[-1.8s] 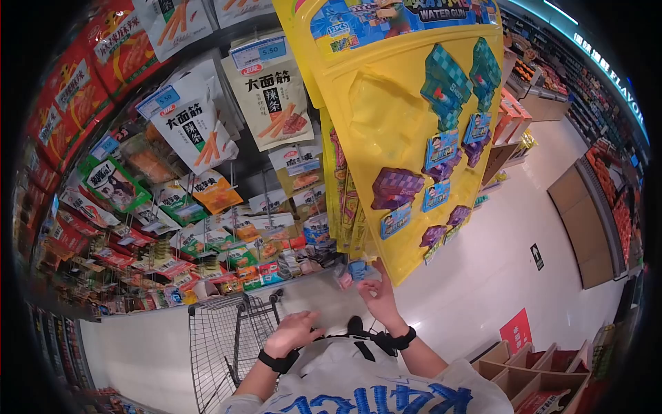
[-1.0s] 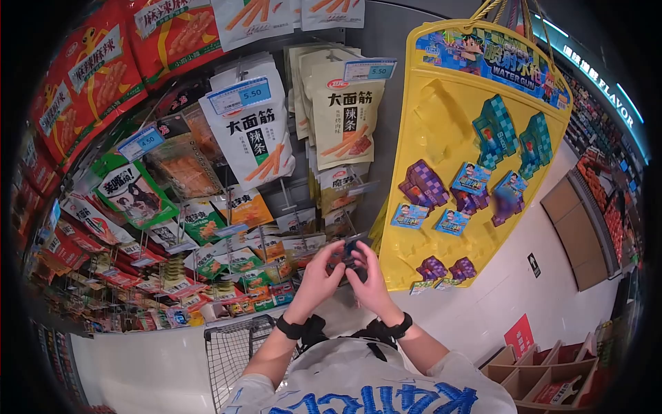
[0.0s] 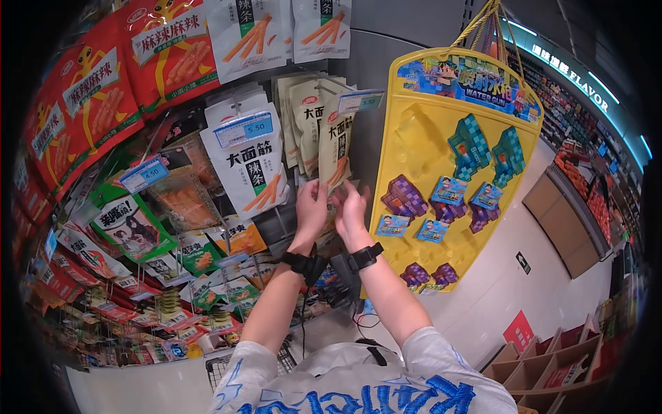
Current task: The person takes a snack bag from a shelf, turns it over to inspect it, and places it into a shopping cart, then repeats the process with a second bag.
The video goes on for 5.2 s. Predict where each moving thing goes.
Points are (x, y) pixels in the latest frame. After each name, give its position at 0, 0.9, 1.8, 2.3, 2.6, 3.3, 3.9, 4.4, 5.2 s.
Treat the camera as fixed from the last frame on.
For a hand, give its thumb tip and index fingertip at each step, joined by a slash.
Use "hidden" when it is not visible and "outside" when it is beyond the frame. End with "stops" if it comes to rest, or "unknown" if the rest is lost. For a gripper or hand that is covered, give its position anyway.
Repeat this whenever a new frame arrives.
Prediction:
cream spicy-strip snack bag: (336, 140) (340, 161) (312, 237) (306, 252) (282, 279) (305, 264) (314, 248) (291, 257) (311, 257)
left hand: (324, 188)/(317, 180) (309, 204)/(317, 200) (318, 271)/(319, 267) (306, 286)/(293, 282) (318, 309)/(302, 285) (310, 289)/(311, 280) (325, 299)/(314, 284) (298, 287)/(302, 282) (310, 291)/(301, 278)
right hand: (345, 181)/(360, 182) (354, 212)/(339, 202) (341, 284)/(335, 272) (342, 295)/(338, 284) (329, 315)/(326, 291) (343, 312)/(335, 303) (342, 304)/(339, 293) (341, 306)/(334, 284) (335, 285)/(331, 276)

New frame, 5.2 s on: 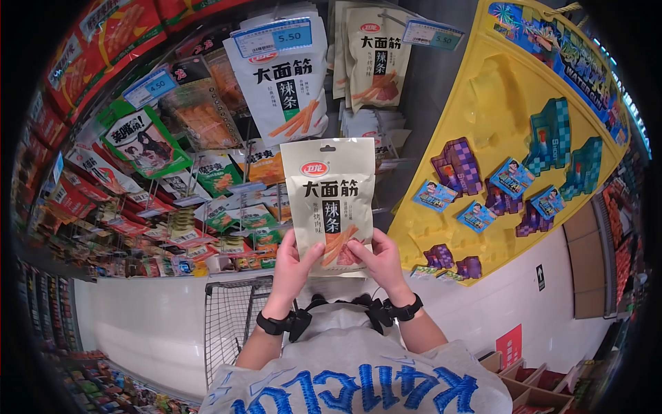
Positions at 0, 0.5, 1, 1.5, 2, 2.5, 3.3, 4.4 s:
cream spicy-strip snack bag: (331, 207) (332, 270) (330, 220) (335, 226) (335, 212) (331, 216) (344, 250) (241, 382)
left hand: (321, 245)/(315, 227) (317, 251)/(307, 240) (313, 246)/(305, 234) (310, 251)/(309, 236) (302, 263)/(305, 218) (302, 260)/(300, 219) (279, 305)/(322, 267) outside/(231, 409)
right hand: (352, 245)/(351, 233) (347, 247)/(347, 231) (352, 248)/(351, 228) (356, 254)/(355, 230) (384, 253)/(358, 219) (375, 251)/(354, 218) (370, 276)/(362, 262) (252, 363)/(245, 351)

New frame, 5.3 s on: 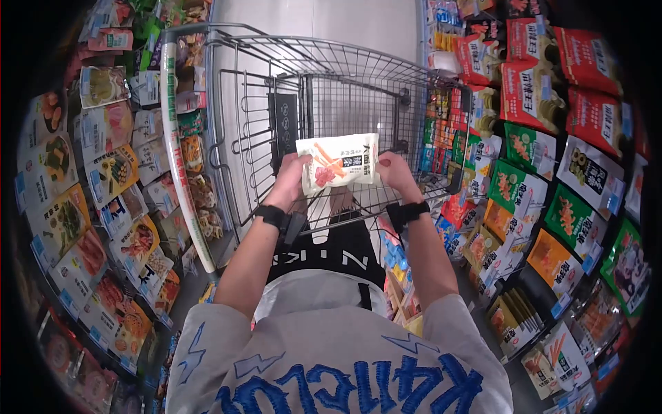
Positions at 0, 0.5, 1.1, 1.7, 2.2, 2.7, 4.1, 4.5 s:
left hand: (311, 155)/(304, 154) (322, 153)/(310, 147) (325, 158)/(326, 153) (329, 144)/(337, 136) (371, 224)/(376, 215) (454, 294)/(458, 286) (534, 362)/(536, 352) (539, 365)/(537, 360)
right hand: (376, 166)/(378, 159) (364, 157)/(368, 156) (370, 156)/(373, 155) (386, 183)/(389, 175) (412, 269)/(414, 259) (468, 326)/(472, 316) (526, 382)/(522, 375) (522, 381)/(517, 369)

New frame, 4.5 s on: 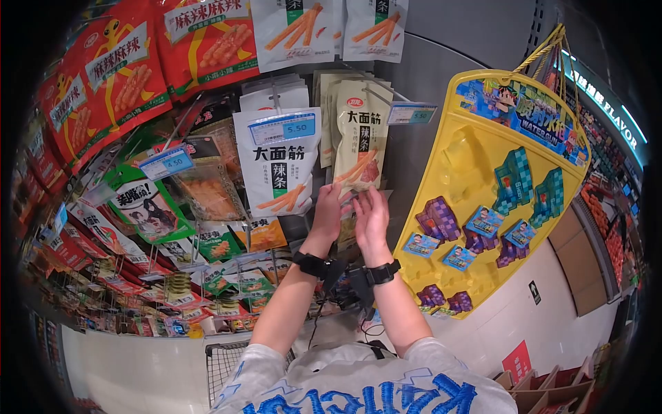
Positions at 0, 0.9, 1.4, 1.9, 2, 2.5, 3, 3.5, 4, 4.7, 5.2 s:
cream spicy-strip snack bag: (361, 138) (379, 165) (381, 171) (350, 202) (354, 214) (347, 236) (320, 237) (343, 240) (353, 245) (350, 244) (335, 244)
left hand: (337, 183)/(340, 183) (349, 221)/(355, 208) (345, 233)/(353, 220) (323, 260)/(329, 249) (316, 268)/(324, 256) (312, 289)/(309, 268) (299, 290)/(296, 272) (316, 302)/(304, 279) (322, 290)/(312, 280) (331, 299)/(328, 279) (326, 291)/(320, 279)
right hand: (373, 190)/(377, 189) (376, 225)/(365, 213) (376, 239)/(365, 220) (371, 270)/(361, 255) (375, 276)/(363, 263) (350, 274)/(344, 261) (341, 278)/(335, 264) (356, 277)/(350, 269) (377, 285)/(355, 270) (353, 280)/(352, 261) (357, 291)/(351, 269)

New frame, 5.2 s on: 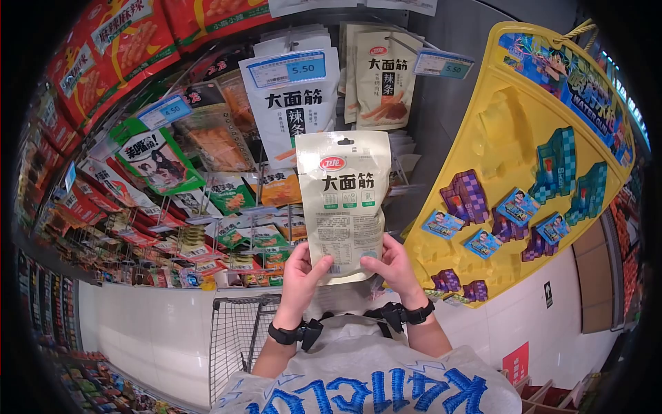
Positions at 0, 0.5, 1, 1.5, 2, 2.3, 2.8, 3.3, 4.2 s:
cream spicy-strip snack bag: (344, 205) (322, 210) (302, 214) (324, 214) (325, 205) (333, 197) (288, 205) (312, 211) (318, 216)
left hand: (330, 257)/(326, 242) (338, 265)/(320, 236) (327, 259)/(320, 248) (321, 259)/(316, 244) (312, 249)/(304, 240) (331, 265)/(319, 247) (333, 273)/(309, 238) (319, 257)/(319, 244) (334, 271)/(316, 240)
right hand: (364, 261)/(362, 236) (352, 270)/(350, 243) (361, 265)/(357, 248) (360, 266)/(358, 246) (355, 268)/(355, 248) (358, 262)/(358, 248) (338, 296)/(334, 263) (353, 266)/(351, 245) (344, 275)/(349, 247)

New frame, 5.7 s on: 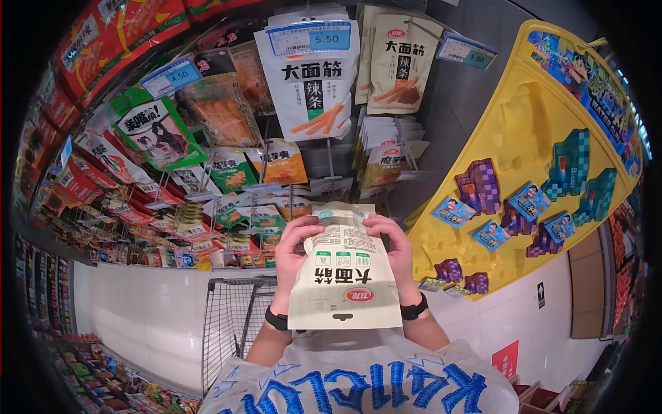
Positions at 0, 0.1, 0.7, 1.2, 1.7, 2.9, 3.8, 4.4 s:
cream spicy-strip snack bag: (343, 269) (344, 268) (346, 209) (359, 236) (378, 227) (262, 397) outside (229, 369)
left hand: (331, 248)/(323, 229) (331, 247)/(323, 229) (329, 241)/(308, 217) (309, 242)/(321, 220) (321, 252)/(346, 227) outside outside (235, 386)/(233, 389)
right hand: (362, 245)/(369, 233) (362, 245)/(369, 232) (370, 243)/(379, 217) (399, 257)/(382, 235) (420, 255)/(396, 222) (315, 404)/(295, 380) (220, 383)/(213, 372) (224, 344)/(222, 342)

